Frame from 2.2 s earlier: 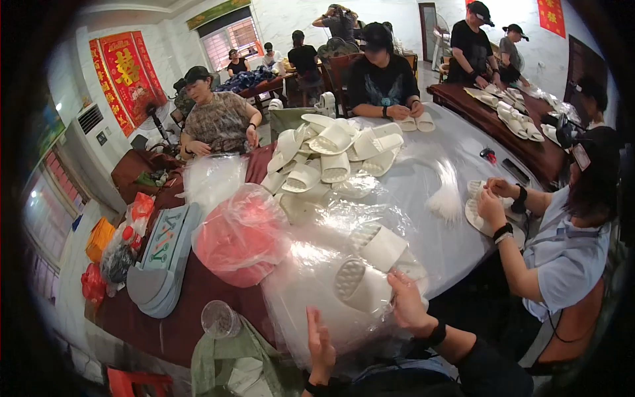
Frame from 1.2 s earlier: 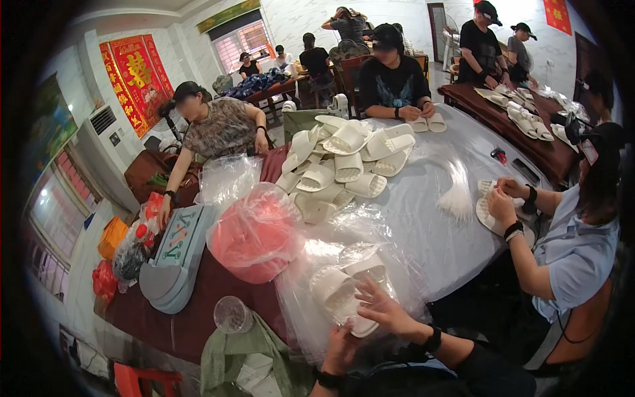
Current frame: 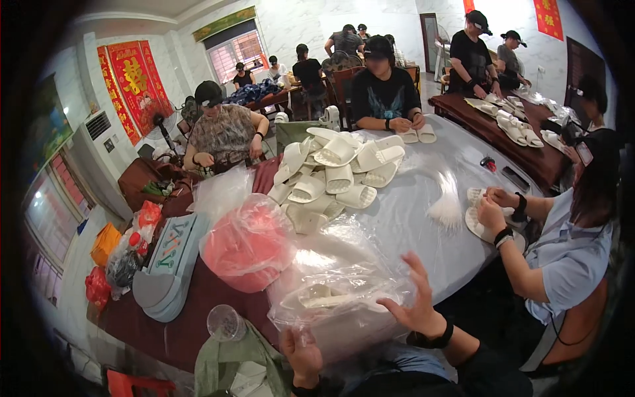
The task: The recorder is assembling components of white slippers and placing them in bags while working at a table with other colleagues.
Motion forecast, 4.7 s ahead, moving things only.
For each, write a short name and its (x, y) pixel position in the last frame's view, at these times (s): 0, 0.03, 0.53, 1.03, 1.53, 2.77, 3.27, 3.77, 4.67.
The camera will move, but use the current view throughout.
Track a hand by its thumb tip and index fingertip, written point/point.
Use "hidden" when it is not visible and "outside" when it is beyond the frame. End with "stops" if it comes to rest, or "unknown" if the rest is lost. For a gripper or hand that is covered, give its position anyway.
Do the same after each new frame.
pair of white slippers: (335, 296) (337, 297) (351, 291) (345, 307) (295, 322) outside (257, 389) (257, 384) (258, 384)
clear plastic bag: (337, 298) (339, 298) (347, 303) (343, 314) (300, 332) outside outside (262, 389) (261, 389)
left hand: (295, 332)/(294, 320) (293, 333)/(292, 321) (309, 330)/(339, 324) (338, 347)/(360, 338) (316, 349)/(341, 342) outside outside/(251, 396) (272, 395)/(271, 391) (305, 395)/(291, 388)
right hand: (385, 299)/(395, 279) (385, 298)/(397, 274) (388, 294)/(386, 287) (349, 362)/(340, 360) (355, 361)/(348, 350) unknown

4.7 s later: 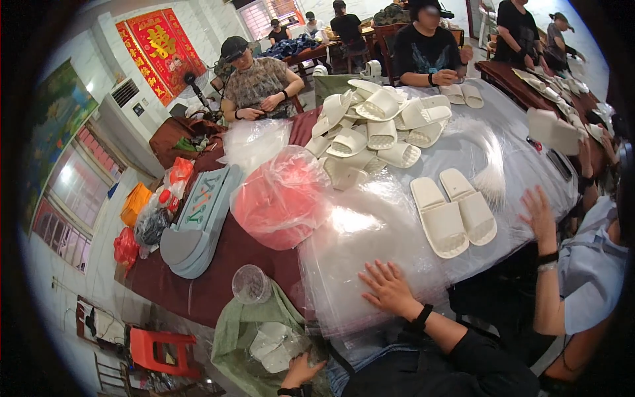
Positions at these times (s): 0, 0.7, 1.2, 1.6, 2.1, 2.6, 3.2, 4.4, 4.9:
pair of white slippers: (453, 211) (453, 211) (453, 211) (453, 211) (453, 211) (453, 211) (464, 211) (469, 219) (477, 216)
left hand: (322, 359)/(310, 351) (328, 358)/(321, 346) (326, 368)/(323, 370) (336, 365)/(331, 364) (352, 305)/(352, 293) (356, 305)/(354, 295) (352, 301)/(345, 295) (337, 298)/(330, 284) (355, 300)/(357, 289)

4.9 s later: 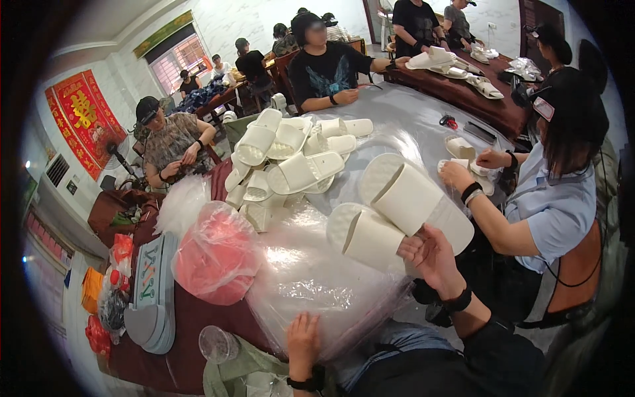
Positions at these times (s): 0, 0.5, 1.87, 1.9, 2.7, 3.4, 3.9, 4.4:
pair of white slippers: (395, 220) (365, 340) (379, 305) (379, 305) (364, 288) (331, 285) (331, 283) (322, 280)
clear plastic bag: hidden hidden (305, 288) (304, 288) (339, 287) (327, 279) stops
left hand: (319, 329)/(316, 318) (332, 328)/(320, 310) (319, 321)/(318, 320) (321, 321)/(320, 321) (370, 326)/(369, 325) (335, 313)/(327, 303) (347, 313)/(339, 302) (340, 314)/(337, 304)
right hand: (429, 226)/(418, 235) (390, 299)/(372, 322) (414, 280)/(394, 293) (415, 280)/(394, 292) (387, 293)/(375, 280) (361, 278)/(349, 273) (360, 272)/(344, 266) (347, 291)/(329, 276)

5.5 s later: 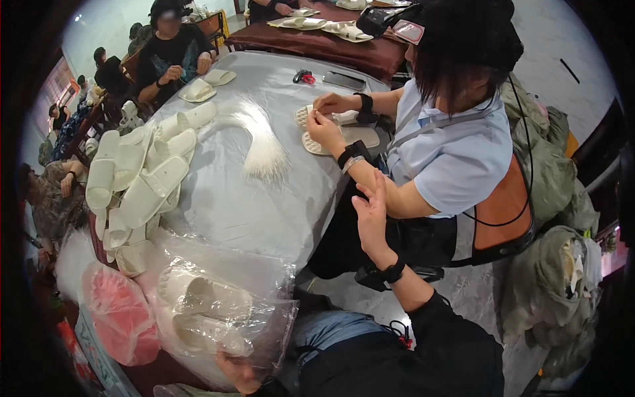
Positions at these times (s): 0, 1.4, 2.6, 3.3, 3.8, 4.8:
pair of white slippers: (206, 312) (206, 322) (185, 395) (194, 396) outside outside
clear plastic bag: (226, 306) (211, 331) (193, 394) (202, 396) outside outside
left hand: (217, 345)/(224, 335) (229, 352)/(236, 331) outside outside outside outside
right hand: (352, 199)/(375, 171) (246, 342)/(232, 313) (232, 318)/(219, 299) (235, 316)/(221, 299) (238, 310)/(223, 296) (239, 308)/(225, 295)

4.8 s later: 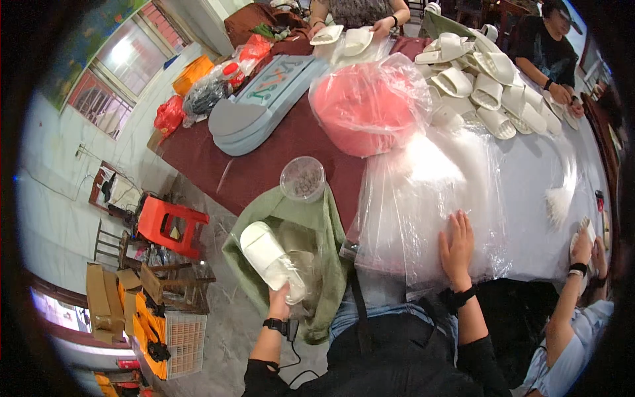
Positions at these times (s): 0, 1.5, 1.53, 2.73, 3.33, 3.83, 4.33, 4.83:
pair of white slippers: (273, 260) (292, 257) stops
clear plastic bag: (282, 266) (299, 263) stops
pair of white slippers: (585, 253) (585, 253) (585, 253) (456, 212) (450, 239) (467, 255) (454, 302) (447, 308)
left hand: (290, 284)/(281, 276) (414, 252)/(424, 233) (415, 252)/(425, 233) (415, 252)/(422, 234) (415, 256)/(422, 234) (426, 276)/(435, 260) (431, 261)/(440, 236) (433, 247)/(444, 233)
right hand: (445, 233)/(455, 216) (489, 201)/(498, 186) (496, 194)/(506, 180) (465, 216)/(469, 209) (465, 238)/(465, 229) (499, 256)/(491, 255) (494, 288)/(478, 285) (479, 293)/(465, 293)

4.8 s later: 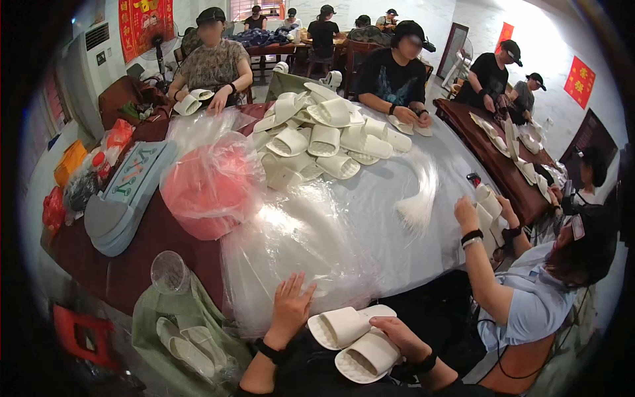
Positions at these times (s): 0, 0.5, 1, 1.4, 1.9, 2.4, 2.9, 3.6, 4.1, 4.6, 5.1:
pair of white slippers: (359, 340) (370, 307) (352, 288) (335, 272) (316, 267) (325, 271) (326, 274) (324, 261) (320, 258) (314, 250) (316, 250)
clear plastic bag: (296, 260) (296, 263) (315, 271) (320, 270) (313, 262) (321, 267) (322, 270) (322, 263) (320, 262) stops
left hand: (309, 300)/(313, 283) (324, 307)/(327, 288) (337, 320)/(346, 299) (319, 306)/(296, 277) (300, 291)/(286, 275) (299, 291)/(287, 276) (296, 292)/(283, 275) (301, 298)/(287, 277) stops
right hand: (372, 320)/(361, 325) (392, 301)/(379, 299) (363, 308)/(357, 286) (343, 298)/(348, 271) (311, 278)/(322, 254) (328, 291)/(326, 270) (323, 321)/(317, 289) (311, 299)/(311, 276) (346, 303)/(347, 278) (330, 289)/(336, 277) (329, 292)/(331, 282)

